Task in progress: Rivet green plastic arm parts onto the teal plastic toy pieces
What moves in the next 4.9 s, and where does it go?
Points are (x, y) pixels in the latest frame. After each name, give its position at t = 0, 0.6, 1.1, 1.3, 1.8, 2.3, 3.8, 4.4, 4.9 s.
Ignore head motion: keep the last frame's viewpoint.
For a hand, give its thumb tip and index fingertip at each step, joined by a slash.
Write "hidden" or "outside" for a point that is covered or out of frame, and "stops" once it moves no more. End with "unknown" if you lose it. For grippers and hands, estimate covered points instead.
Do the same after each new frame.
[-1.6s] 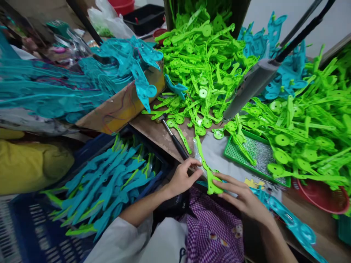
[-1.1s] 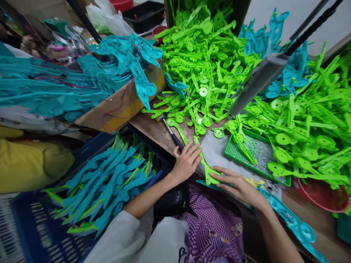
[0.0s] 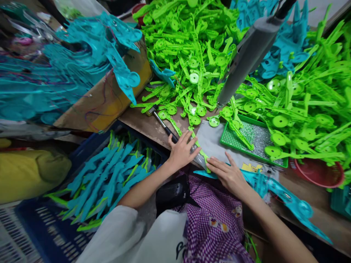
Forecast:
gray corded electric screwdriver: (247, 59) (247, 59) (254, 55) (276, 61) (295, 92) (295, 96) (195, 97) (258, 75) (342, 90)
left hand: (200, 148)/(199, 139) (201, 149)/(197, 136) (200, 148)/(198, 136) (200, 147)/(198, 136) (200, 147)/(199, 136) (200, 147)/(199, 136) (201, 148)/(198, 136) (200, 147)/(197, 136) (227, 116)/(244, 116)
right hand: (216, 171)/(203, 165) (211, 180)/(208, 165) (234, 71)/(240, 53) (249, 72)/(245, 74) (276, 93)/(264, 95) (279, 98)/(265, 103) (184, 105)/(185, 109) (234, 87)/(226, 90) (310, 94)/(293, 98)

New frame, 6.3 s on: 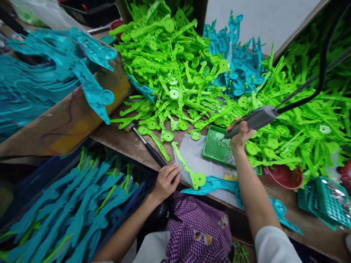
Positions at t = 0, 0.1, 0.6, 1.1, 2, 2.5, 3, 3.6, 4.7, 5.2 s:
green plastic arm with round hub: (189, 171) (189, 171) (189, 171) (188, 174) (188, 173) (189, 171) (186, 168) (186, 166) (179, 158) (175, 157)
gray corded electric screwdriver: (253, 121) (253, 121) (271, 120) (216, 135) (186, 156) (179, 162) (184, 160) (243, 116) (213, 204) (201, 195)
left hand: (177, 175)/(181, 169) (177, 176)/(181, 169) (178, 178)/(181, 170) (188, 159)/(186, 152) (188, 197)/(192, 183) (193, 196)/(198, 182) (192, 195)/(196, 182) (194, 186)/(201, 178) (195, 170)/(194, 170) (190, 170)/(192, 170)
right hand: (243, 121)/(235, 122) (244, 121)/(235, 122) (264, 121)/(247, 118) (210, 140)/(195, 134) (189, 158)/(184, 148) (180, 163)/(183, 157) (192, 156)/(190, 146) (234, 115)/(227, 117) (204, 187)/(191, 174) (184, 179)/(185, 172)

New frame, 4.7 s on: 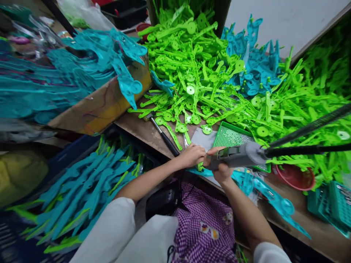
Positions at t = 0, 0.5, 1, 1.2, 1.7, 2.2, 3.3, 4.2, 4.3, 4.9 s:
green plastic arm with round hub: (191, 147) (189, 144) (189, 144) (195, 159) (191, 154) (178, 143) (180, 140) stops
teal bow-shaped toy piece: (247, 180) (247, 180) (247, 180) (247, 180) (247, 180) (247, 180) (245, 172) (313, 189) (313, 189) (249, 169)
gray corded electric screwdriver: (237, 156) (222, 159) (212, 165) (264, 142) (290, 50) stops
left hand: (205, 160)/(203, 160) (200, 159)/(202, 160) (204, 160)/(203, 159) (206, 159)/(206, 159) (202, 157)/(199, 155) (192, 144)/(190, 144) (216, 166)/(218, 163) (273, 182)/(281, 169) (320, 210)/(334, 193) (253, 195)/(249, 194)
right hand: (218, 166)/(204, 158) (199, 161)/(199, 157) (197, 168)/(197, 161) (239, 147)/(228, 148) (198, 177)/(196, 164) (186, 157)/(183, 153) (263, 183)/(258, 183) (313, 206)/(304, 195) (308, 197)/(299, 187) (276, 208)/(278, 216)

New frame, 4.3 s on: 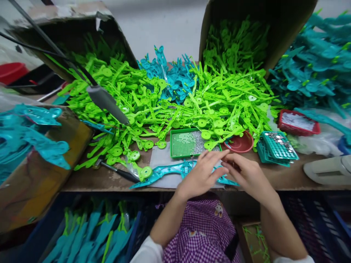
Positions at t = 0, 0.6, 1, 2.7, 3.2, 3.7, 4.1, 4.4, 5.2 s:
green plastic arm with round hub: hidden hidden hidden hidden (218, 56) (226, 112) (233, 161) (231, 166) (232, 166)
left hand: (227, 172)/(231, 154) (205, 184)/(206, 185) (186, 175)/(188, 176) unknown
right hand: (226, 165)/(221, 160) (225, 184)/(230, 189) (218, 111)/(217, 112) (215, 90)/(210, 90) (218, 59)/(221, 55) unknown

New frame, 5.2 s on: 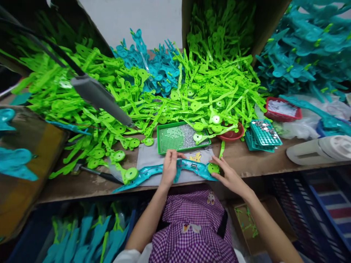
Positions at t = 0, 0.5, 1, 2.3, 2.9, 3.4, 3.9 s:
left hand: (176, 151)/(179, 154) (178, 151)/(180, 154) (182, 152)/(184, 155) (181, 167)/(184, 168) (200, 177)/(202, 177) (219, 171)/(220, 171) (212, 164)/(214, 152)
right hand: (213, 173)/(211, 156) (211, 172)/(208, 157) (211, 171)/(209, 157) (213, 178)/(210, 179) (215, 183)/(214, 189) (236, 173)/(236, 177) (233, 166)/(231, 171)

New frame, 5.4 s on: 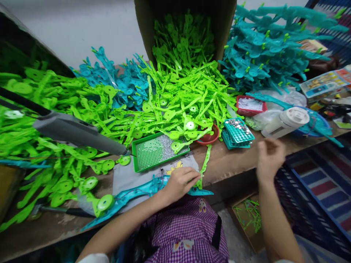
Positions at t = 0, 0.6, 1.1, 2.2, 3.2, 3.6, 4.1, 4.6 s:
green plastic arm with round hub: (205, 167) (203, 167) (204, 166) (206, 165) (209, 157) (206, 158) (204, 166) (204, 168)
left hand: (200, 179)/(202, 177) (199, 177)/(201, 175) (201, 173)/(204, 170) (204, 184)/(206, 170) (210, 162)/(207, 158) (210, 166)/(211, 164) (202, 169)/(205, 165) (203, 170)/(203, 170)

